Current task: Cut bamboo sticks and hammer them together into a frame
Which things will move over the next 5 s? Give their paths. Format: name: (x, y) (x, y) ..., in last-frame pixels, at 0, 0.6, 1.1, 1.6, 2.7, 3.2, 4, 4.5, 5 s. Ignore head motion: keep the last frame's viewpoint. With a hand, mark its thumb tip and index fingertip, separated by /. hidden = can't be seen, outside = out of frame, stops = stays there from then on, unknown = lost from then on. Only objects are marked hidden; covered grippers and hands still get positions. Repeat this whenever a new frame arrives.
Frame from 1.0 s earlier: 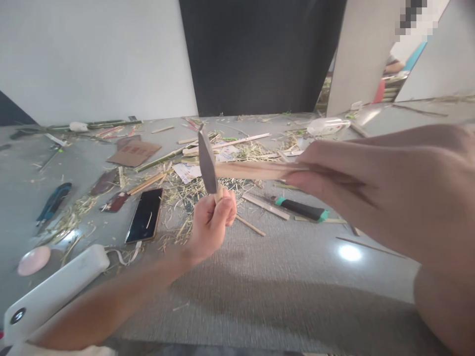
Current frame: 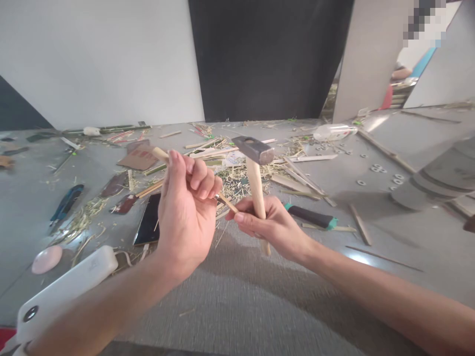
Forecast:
hammer with wooden handle: (256, 186) (254, 187) (265, 183) (275, 178) (271, 204) stops
small chisel with round wooden handle: (186, 173) (205, 186) (131, 149) (217, 177) (235, 239) (224, 242) (220, 247) (228, 252) (236, 255)
flat bamboo strip: (230, 206) (241, 213) (239, 203) (263, 216) (257, 232) (255, 235) (244, 224) (238, 219) (229, 217)
left hand: (178, 143)/(192, 176) (191, 156)/(213, 190) (114, 105)/(155, 159) (252, 180)/(239, 198) (244, 235)/(236, 238) (241, 244)/(237, 245) (232, 252)/(233, 253) (235, 247)/(233, 252) (234, 233)/(236, 238)
right hand: (234, 218)/(228, 224) (235, 223)/(241, 230) (245, 214)/(240, 221) (258, 196)/(262, 215) unknown

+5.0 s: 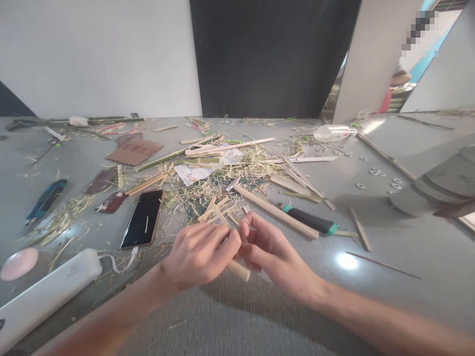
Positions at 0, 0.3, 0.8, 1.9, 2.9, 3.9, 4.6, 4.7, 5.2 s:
small chisel with round wooden handle: (234, 266) (234, 297) (232, 319) (227, 296) (217, 231) (217, 225) stops
flat bamboo strip: (226, 222) (228, 228) (226, 231) (231, 227) (239, 207) (228, 216) (226, 224) (227, 224) (236, 220)
left hand: (232, 240)/(234, 245) (232, 256)/(230, 264) (231, 257)/(224, 278) (228, 250)/(227, 260) (239, 233)/(235, 232) (248, 241)/(242, 251) (236, 244)/(235, 254) (235, 244)/(235, 255) (235, 238)/(226, 248)
right hand: (237, 244)/(247, 242) (242, 260)/(254, 261) (245, 270)/(260, 270) (254, 257)/(268, 257) (248, 240)/(246, 235) (241, 256)/(242, 239) (250, 241)/(240, 240) (250, 242)/(243, 241) (255, 231)/(253, 233)

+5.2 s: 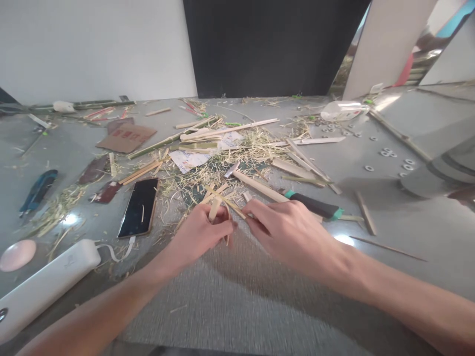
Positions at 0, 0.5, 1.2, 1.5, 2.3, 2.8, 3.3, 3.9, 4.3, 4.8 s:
small chisel with round wooden handle: (214, 211) (208, 207) (206, 209) (209, 210) (212, 212) (213, 213) (213, 213) (202, 200) (203, 202) (207, 203)
flat bamboo strip: (235, 208) (229, 206) (226, 211) (230, 210) (233, 215) (229, 216) (238, 211) (250, 182) (242, 196) (250, 182)
thin bamboo sliver: hidden (241, 234) (235, 245) (231, 246) (236, 249) (239, 253) (225, 253) (222, 216) (229, 217) (230, 214)
left hand: (234, 227)/(224, 237) (237, 209)/(231, 225) (234, 221)/(228, 228) (236, 226)/(229, 231) (238, 213)/(225, 238) (240, 219)/(237, 240) (238, 224)/(229, 241) (225, 196)/(228, 206) (226, 201)/(225, 205) (229, 204)/(224, 205)
right hand: (255, 219)/(252, 220) (245, 222)/(238, 214) (246, 220)/(250, 225) (256, 218)/(260, 225) (241, 225)/(248, 228) (251, 225)/(251, 228) (263, 216)/(259, 221) (266, 190)/(284, 204) (262, 204)/(280, 219) (268, 190)/(285, 204)

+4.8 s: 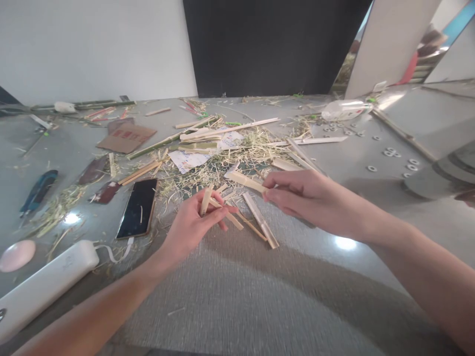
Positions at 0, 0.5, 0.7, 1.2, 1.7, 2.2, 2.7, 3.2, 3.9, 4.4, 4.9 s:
small chisel with round wooden handle: (206, 204) (199, 213) (199, 212) (211, 224) (216, 228) (209, 219) (211, 220) (199, 212) (202, 218) (184, 205) (191, 219)
flat bamboo strip: (249, 183) (251, 181) (252, 184) (240, 201) (233, 211) (244, 196) (243, 201) (252, 186) (254, 191) (242, 195) (234, 209)
thin bamboo sliver: (229, 216) (237, 215) (235, 213) (237, 218) (236, 221) (235, 212) (234, 214) (233, 204) (233, 206) (218, 204) hidden
left hand: (228, 206)/(223, 206) (233, 217)/(228, 218) (232, 213)/(228, 212) (231, 218)/(230, 223) (231, 220)/(223, 234) (229, 213)/(218, 223) (229, 215)/(212, 231) (219, 207)/(210, 221) (219, 211)/(206, 227) (206, 197)/(201, 203) (220, 211)/(222, 207)
right hand: (267, 192)/(285, 206) (243, 211)/(253, 218) (247, 209)/(263, 211) (245, 216)/(265, 218) (248, 219)/(258, 226) (249, 210)/(263, 212) (247, 211)/(270, 218) (250, 201)/(270, 210) (250, 203)/(274, 212) (252, 198)/(261, 213) (249, 214)/(250, 217)

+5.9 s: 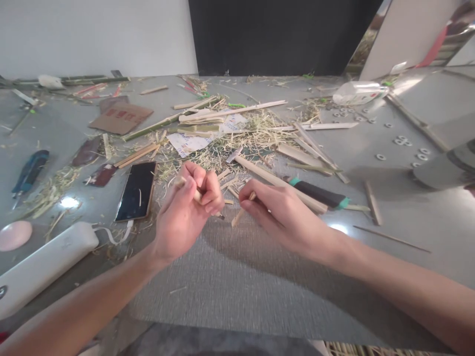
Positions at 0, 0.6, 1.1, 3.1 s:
hammer with wooden handle: (276, 182) (276, 182) (276, 182) (266, 174)
small chisel with round wooden handle: (197, 196) (207, 196) (208, 201) hidden
left hand: (202, 175)/(199, 192) (220, 188)/(212, 202) (222, 197)/(216, 209) unknown
right hand: (244, 202)/(247, 210) (240, 205)/(243, 211) (239, 208)/(244, 207) (266, 180)/(278, 177)

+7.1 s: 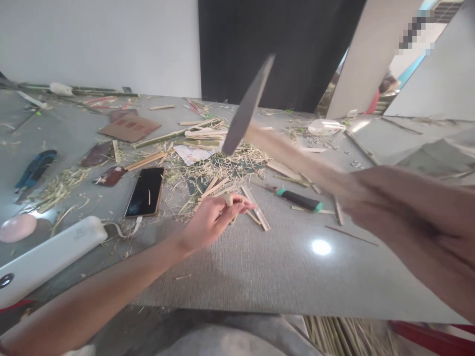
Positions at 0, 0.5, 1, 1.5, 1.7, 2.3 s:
hammer with wooden handle: hidden hidden (279, 188) (230, 164) (229, 162) (236, 161)
small chisel with round wooden handle: (229, 203) (230, 203) (230, 203) (221, 191) (222, 191) (222, 195)
flat bamboo strip: (233, 218) (235, 218) (235, 218) (234, 209) (234, 207) (239, 204)
left hand: (244, 205)/(251, 214) (246, 205)/(245, 222) (247, 206)/(250, 217) (237, 193)/(240, 197) (236, 192)/(239, 197) (232, 195)/(220, 215)

